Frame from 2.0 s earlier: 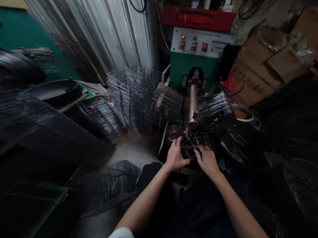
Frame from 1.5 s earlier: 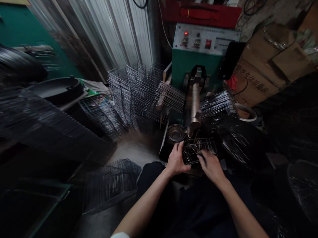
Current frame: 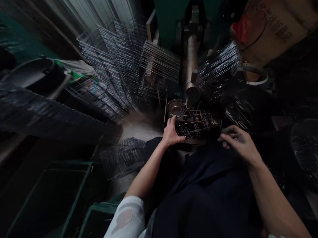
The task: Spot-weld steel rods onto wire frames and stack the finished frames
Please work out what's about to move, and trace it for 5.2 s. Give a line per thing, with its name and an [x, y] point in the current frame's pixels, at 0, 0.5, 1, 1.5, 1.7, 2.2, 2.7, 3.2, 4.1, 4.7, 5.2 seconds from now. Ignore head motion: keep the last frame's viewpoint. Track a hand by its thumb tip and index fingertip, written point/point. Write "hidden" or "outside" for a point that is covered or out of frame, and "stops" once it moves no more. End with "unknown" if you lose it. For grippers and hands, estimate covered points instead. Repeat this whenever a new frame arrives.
wire cage frame: [194, 124] [200, 128] [202, 128] [205, 125] [204, 125] [203, 122] [204, 124] [205, 126] [205, 126] [204, 118] [202, 118]
short steel rods: [221, 127] [216, 128] hidden hidden hidden hidden hidden hidden hidden [203, 135] [203, 133]
left hand: [184, 136]/[177, 115] [189, 140]/[182, 116] [190, 141]/[185, 117] [191, 140]/[186, 115] [191, 140]/[185, 114] [190, 138]/[185, 113] [192, 139]/[185, 114] [193, 141]/[186, 117] [193, 142]/[186, 116] [191, 134]/[184, 109] [189, 132]/[184, 108]
right hand: [221, 135]/[223, 133] [210, 134]/[211, 134] [205, 138]/[200, 136] [200, 138]/[190, 134] [202, 139]/[189, 133] [202, 137]/[192, 131] [201, 137]/[191, 131] [198, 137]/[190, 132] [199, 140]/[191, 135] [196, 128]/[188, 125] [195, 126]/[188, 123]

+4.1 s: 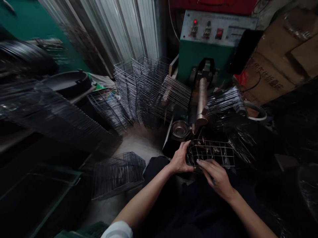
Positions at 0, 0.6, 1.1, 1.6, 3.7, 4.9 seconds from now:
wire cage frame: [210, 154] [209, 146] [208, 146] [207, 147] [201, 136] [198, 137]
left hand: [196, 169]/[192, 141] [194, 159]/[191, 133] [193, 157]/[190, 133] [192, 156]/[190, 132] [190, 146]/[186, 124] [182, 156]/[169, 135]
right hand: [203, 168]/[196, 161] [201, 155]/[194, 150] [200, 152]/[194, 148] [199, 152]/[193, 148] [197, 138]/[196, 137] [224, 152]/[222, 150]

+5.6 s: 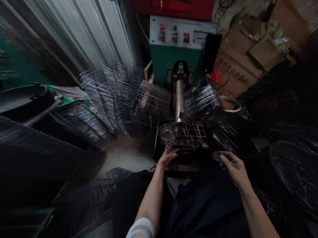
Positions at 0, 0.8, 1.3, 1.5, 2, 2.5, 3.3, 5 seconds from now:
wire cage frame: [186, 137] [192, 162] [198, 153] [197, 150] [197, 149] [193, 146] [190, 141] [186, 139]
left hand: [176, 155]/[170, 141] [180, 172]/[174, 146] [185, 165]/[178, 141] [185, 162]/[178, 139] [185, 163]/[180, 146] [182, 157]/[178, 141] [180, 147]/[175, 134] [178, 142]/[169, 125]
right hand: [220, 156]/[218, 153] [186, 170]/[179, 168] [191, 164]/[183, 160] [190, 161]/[182, 157] [189, 161]/[181, 159] [186, 154]/[178, 152] [182, 144]/[176, 142] unknown

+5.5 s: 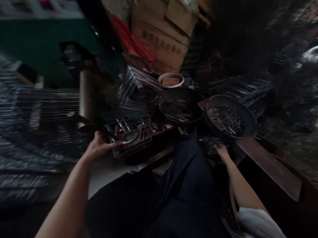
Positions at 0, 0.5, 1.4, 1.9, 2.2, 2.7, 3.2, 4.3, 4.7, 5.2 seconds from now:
wire cage frame: hidden hidden [129, 154] [123, 152] [122, 152] [119, 149] [114, 144] [122, 139] [119, 138] [123, 136]
right hand: [213, 144]/[214, 143] [208, 148]/[209, 148] [136, 158]/[131, 157] [134, 156]/[123, 157] [133, 154]/[122, 157] [130, 150]/[118, 152] [119, 142]/[123, 142] [166, 134]/[169, 132] [166, 135]/[171, 134] [169, 133]/[174, 132]

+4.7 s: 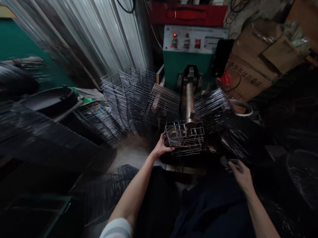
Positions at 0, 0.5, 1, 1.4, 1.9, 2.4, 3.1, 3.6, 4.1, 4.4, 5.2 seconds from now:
wire cage frame: [184, 138] [185, 138] [185, 159] [192, 157] [194, 153] [190, 149] [188, 139] [186, 138] [187, 137] [186, 160] [193, 153]
short steel rods: [236, 165] [233, 158] [207, 168] hidden hidden hidden hidden [210, 145] [209, 154] [205, 172] hidden
left hand: [174, 148]/[168, 132] [173, 153]/[168, 134] [177, 169]/[177, 144] [186, 167]/[183, 140] [189, 163]/[182, 137] [186, 156]/[180, 133] [183, 141]/[178, 119] [174, 151]/[164, 126] [174, 154]/[168, 135] [169, 172]/[168, 147] [185, 163]/[182, 136]
right hand: [228, 162]/[229, 161] [231, 161]/[234, 162] [216, 169]/[209, 165] [192, 166]/[188, 161] [198, 162]/[191, 156] [195, 154]/[187, 151] [192, 138]/[193, 138] [212, 145]/[212, 142] [221, 155]/[212, 149] [219, 176]/[210, 170] [196, 162]/[188, 157]

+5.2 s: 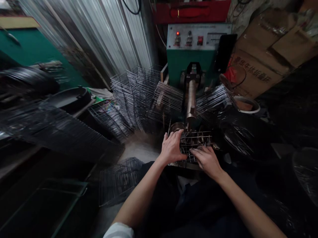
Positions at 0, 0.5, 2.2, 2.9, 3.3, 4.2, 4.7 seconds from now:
wire cage frame: [194, 147] [192, 144] hidden [192, 145] [187, 146] [176, 146] [175, 146]
right hand: [197, 155]/[189, 150] [195, 151]/[188, 147] [316, 197]/outside outside [223, 158]/[219, 157] [193, 155]/[189, 150] [191, 150]/[186, 146]

